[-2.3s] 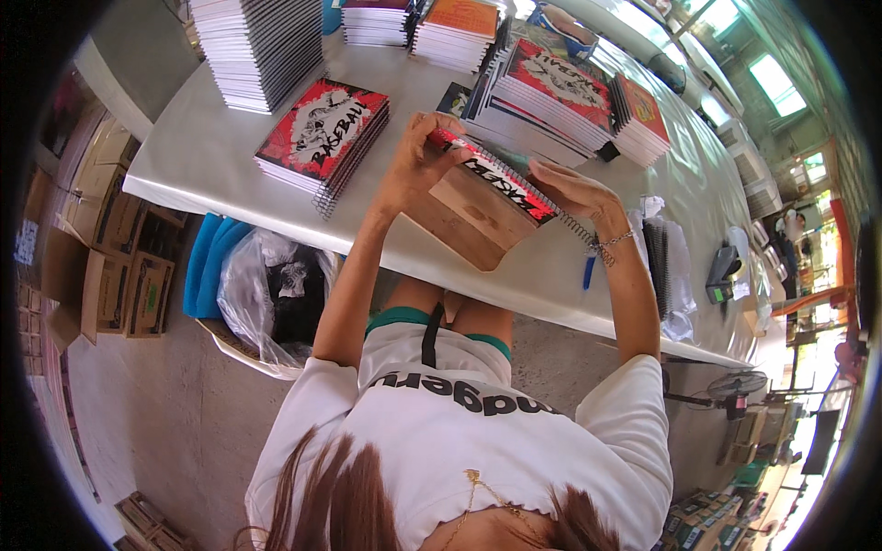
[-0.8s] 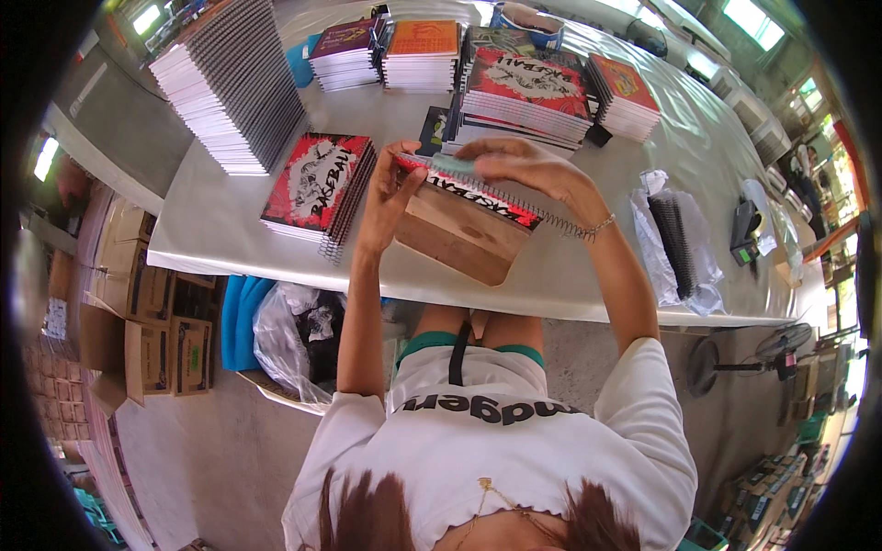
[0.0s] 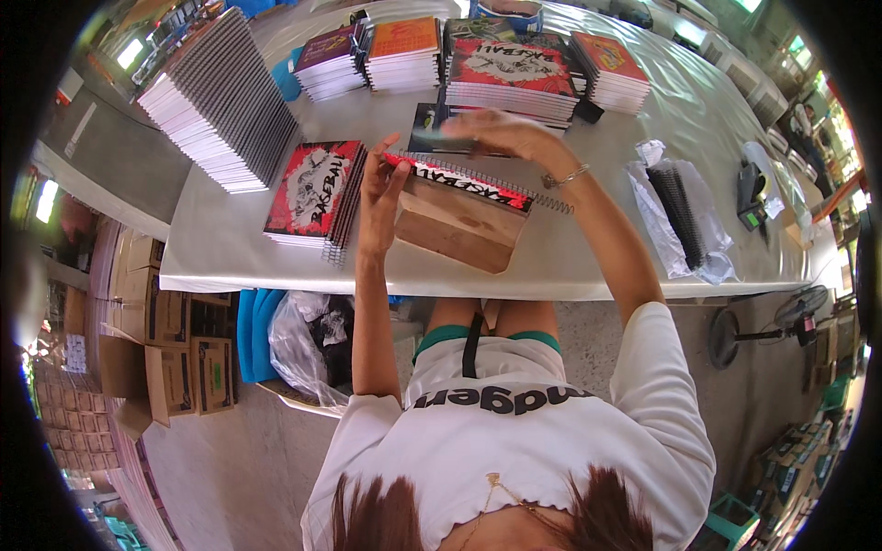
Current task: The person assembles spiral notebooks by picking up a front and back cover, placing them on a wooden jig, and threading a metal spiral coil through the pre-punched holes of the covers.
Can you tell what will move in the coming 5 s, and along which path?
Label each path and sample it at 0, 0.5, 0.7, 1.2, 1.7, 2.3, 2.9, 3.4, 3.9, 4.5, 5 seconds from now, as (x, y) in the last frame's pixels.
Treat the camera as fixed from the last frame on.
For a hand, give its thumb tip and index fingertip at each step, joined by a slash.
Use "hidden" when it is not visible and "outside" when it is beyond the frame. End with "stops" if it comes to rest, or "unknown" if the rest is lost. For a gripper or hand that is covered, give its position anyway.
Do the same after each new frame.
red baseball notebook: (460, 183) (454, 184) (469, 185) (492, 191) (491, 192) (501, 189) (309, 147) (310, 185) stops
wooden jig: (458, 227) (458, 227) (467, 227) (486, 230) (484, 221) stops
teal sponge pad: (441, 141) (488, 158) (503, 164) (497, 169) stops
blue-handled pliers: (617, 228) (617, 228) (617, 228) (618, 238) (437, 236) (446, 251) (617, 228) (618, 228) (607, 216) (620, 215) (620, 213)
metal spiral coil: (482, 179) (471, 178) (472, 171) (501, 179) (498, 180) (504, 180) hidden hidden hidden hidden hidden
left hand: (410, 162)/(399, 136) (403, 165)/(393, 141) (416, 177)/(405, 165) (427, 196)/(420, 188) (420, 203)/(422, 187) (420, 205)/(421, 186) (246, 185)/(248, 179) (263, 212)/(263, 215) (260, 225)/(253, 226) (414, 374)/(418, 365) (412, 349)/(416, 345)
right hand: (444, 130)/(442, 138) (442, 161)/(440, 158) (507, 186)/(495, 158) (608, 237)/(616, 216) (431, 240)/(435, 206) (441, 213)/(432, 211) (612, 217)/(617, 207) (613, 215)/(619, 208) (599, 203)/(604, 193) stops

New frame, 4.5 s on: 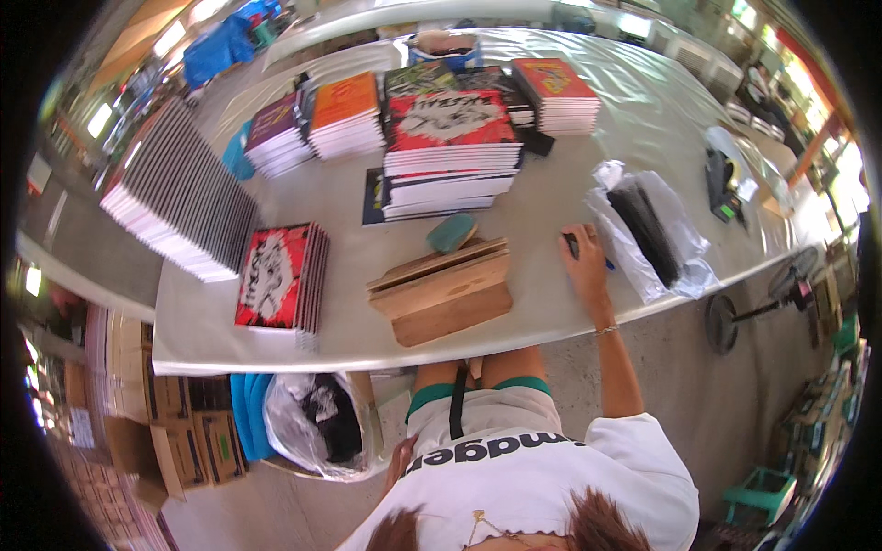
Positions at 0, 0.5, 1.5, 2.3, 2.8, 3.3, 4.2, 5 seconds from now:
red baseball notebook: (449, 120) (449, 120) (449, 120) (489, 113) (540, 206) (434, 266) (403, 266) (398, 266)
metal spiral coil: hidden hidden hidden hidden hidden hidden (650, 205) (522, 244)
left hand: (410, 435)/(412, 425) (403, 411)/(406, 406) (399, 420)/(402, 416) (404, 442)/(408, 439) (385, 480)/(387, 482) (401, 305)/(361, 272) (374, 283)/(325, 247) (488, 265)/(459, 247)
right hand: (565, 240)/(570, 230) (561, 241)/(567, 234) (551, 192)/(552, 185) (542, 133)/(543, 114) (571, 222)/(584, 189) (507, 269)/(512, 241) (662, 189)/(662, 186) (509, 254)/(500, 234)

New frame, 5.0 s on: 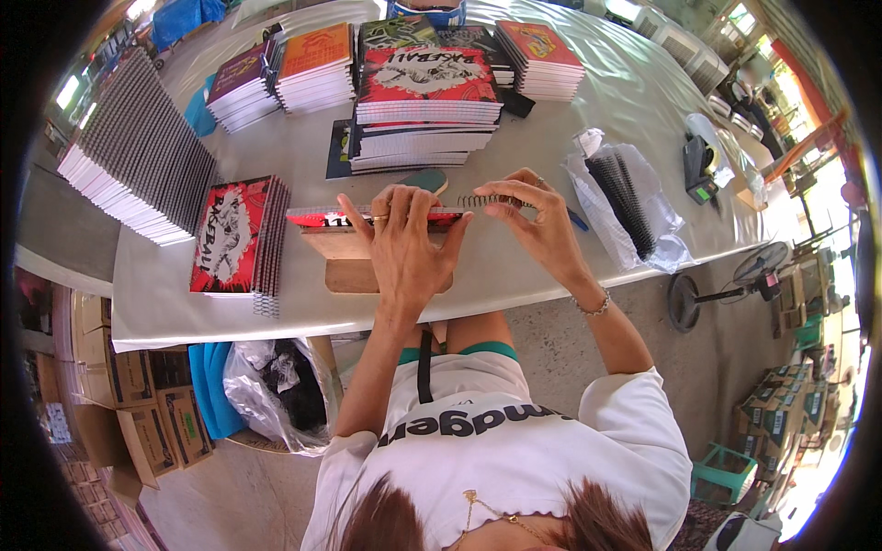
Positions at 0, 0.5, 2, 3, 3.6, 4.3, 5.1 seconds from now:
red baseball notebook: (369, 218) (369, 217) (376, 219) (376, 205) (372, 210) (385, 207) (375, 205)
wooden jig: (361, 255) (361, 255) (361, 255) (407, 256) (396, 274) stops
teal sponge pad: (426, 182) (426, 182) (492, 195) (440, 191) (445, 163) (431, 161) (384, 190)
metal spiral coil: (503, 201) (513, 216) (509, 232) (490, 227) (471, 227) (462, 215) (432, 213)
left hand: (465, 221)/(435, 200) (456, 218)/(439, 197) (435, 226)/(401, 200) (416, 227)/(396, 204) (421, 225)/(388, 179) (380, 207)/(326, 168) (361, 202)/(304, 163)
right hand: (489, 210)/(481, 189) (487, 221)/(482, 210) (537, 205)/(475, 188) (459, 223)/(439, 192) (434, 189)/(438, 169) (439, 149)/(429, 149) (397, 154)/(390, 168)

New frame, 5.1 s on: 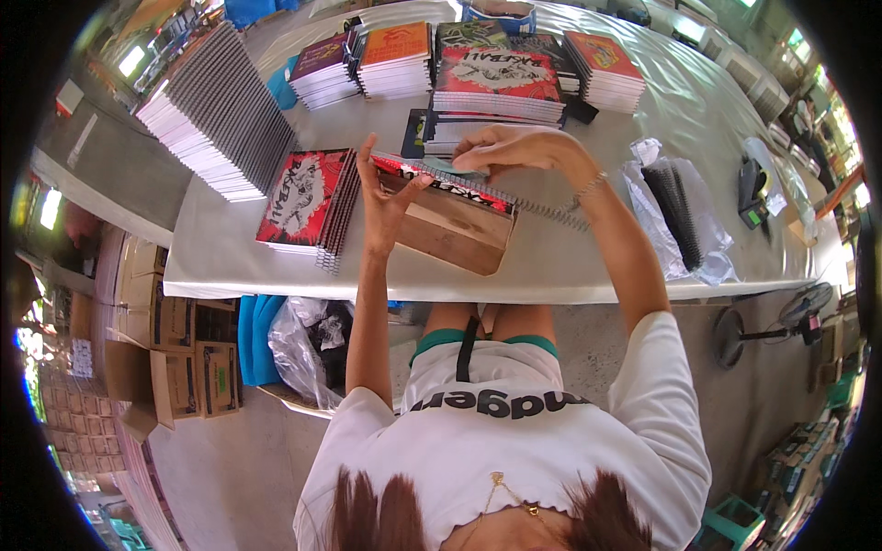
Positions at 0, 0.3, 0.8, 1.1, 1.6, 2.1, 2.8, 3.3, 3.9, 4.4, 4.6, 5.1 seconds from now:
red baseball notebook: (444, 185) (446, 183) (452, 180) (446, 184) (444, 181) (484, 188) (488, 190) (490, 189) (477, 189) (330, 126) (307, 165) (310, 199)
wooden jig: (449, 230) (449, 230) (449, 230) (449, 230) (449, 230) (487, 231) (499, 225) (482, 225) stops
teal sponge pad: (455, 165) (474, 167) (453, 160) (440, 156) (417, 148) (500, 171) stops
blue-handled pliers: (618, 212) (618, 212) (618, 212) (618, 212) (618, 212) (604, 211) (450, 248) (443, 264) (604, 230) stops
metal spiral coil: (496, 194) (490, 186) (483, 181) (467, 179) (461, 177) (498, 176) (496, 181) (497, 177) (489, 175) (406, 82) (349, 168) (328, 204)
left hand: (432, 177)/(383, 137) (423, 177)/(392, 138) (415, 162)/(395, 132) (403, 165)/(388, 137) (399, 166)/(389, 142) (434, 201)/(422, 189) (429, 208)/(429, 195) (417, 212)/(424, 195) (418, 197)/(424, 185) (276, 165)/(270, 153) (269, 178)/(268, 171) (271, 209)/(270, 200)
right hand: (470, 135)/(461, 151) (451, 162)/(460, 166) (471, 173)/(490, 155) (441, 165)/(458, 157) (421, 137)/(415, 151) (603, 223)/(616, 201) (448, 272)/(453, 216) (444, 264)/(435, 230) (602, 193)/(612, 158) (403, 118)/(406, 109) (341, 165)/(349, 149) (349, 171)/(381, 120)

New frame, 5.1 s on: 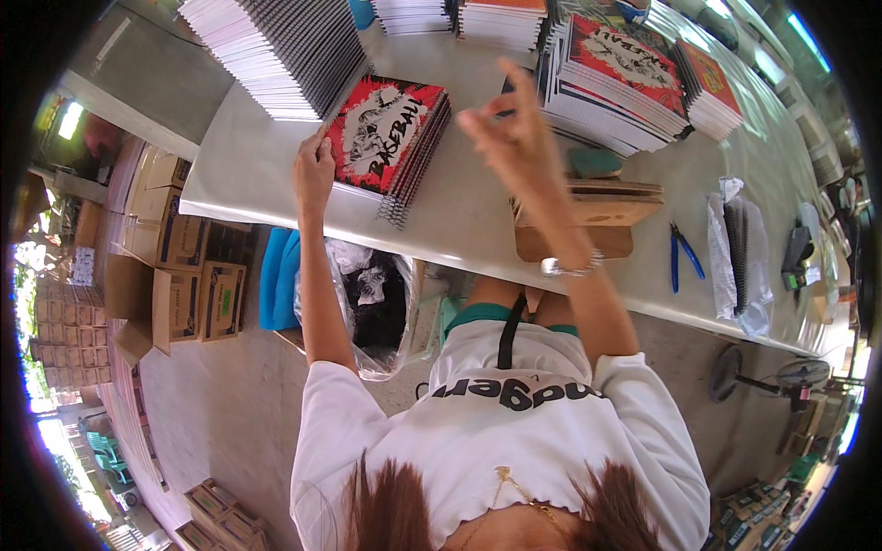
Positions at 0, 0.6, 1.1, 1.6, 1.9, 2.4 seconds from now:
red baseball notebook: (626, 61) (616, 60) (697, 138) (687, 180) (601, 185) (552, 163)
left hand: (327, 136)/(325, 125) (309, 136)/(299, 124) (443, 149)/(441, 125) (508, 182)/(505, 165) (556, 200)/(539, 162) (523, 164)/(497, 106)
right hand: (458, 117)/(500, 69) (662, 83)/(657, 88) (715, 176)/(724, 170) (707, 197)/(717, 182) (639, 214)/(647, 200) (744, 249)/(751, 242)

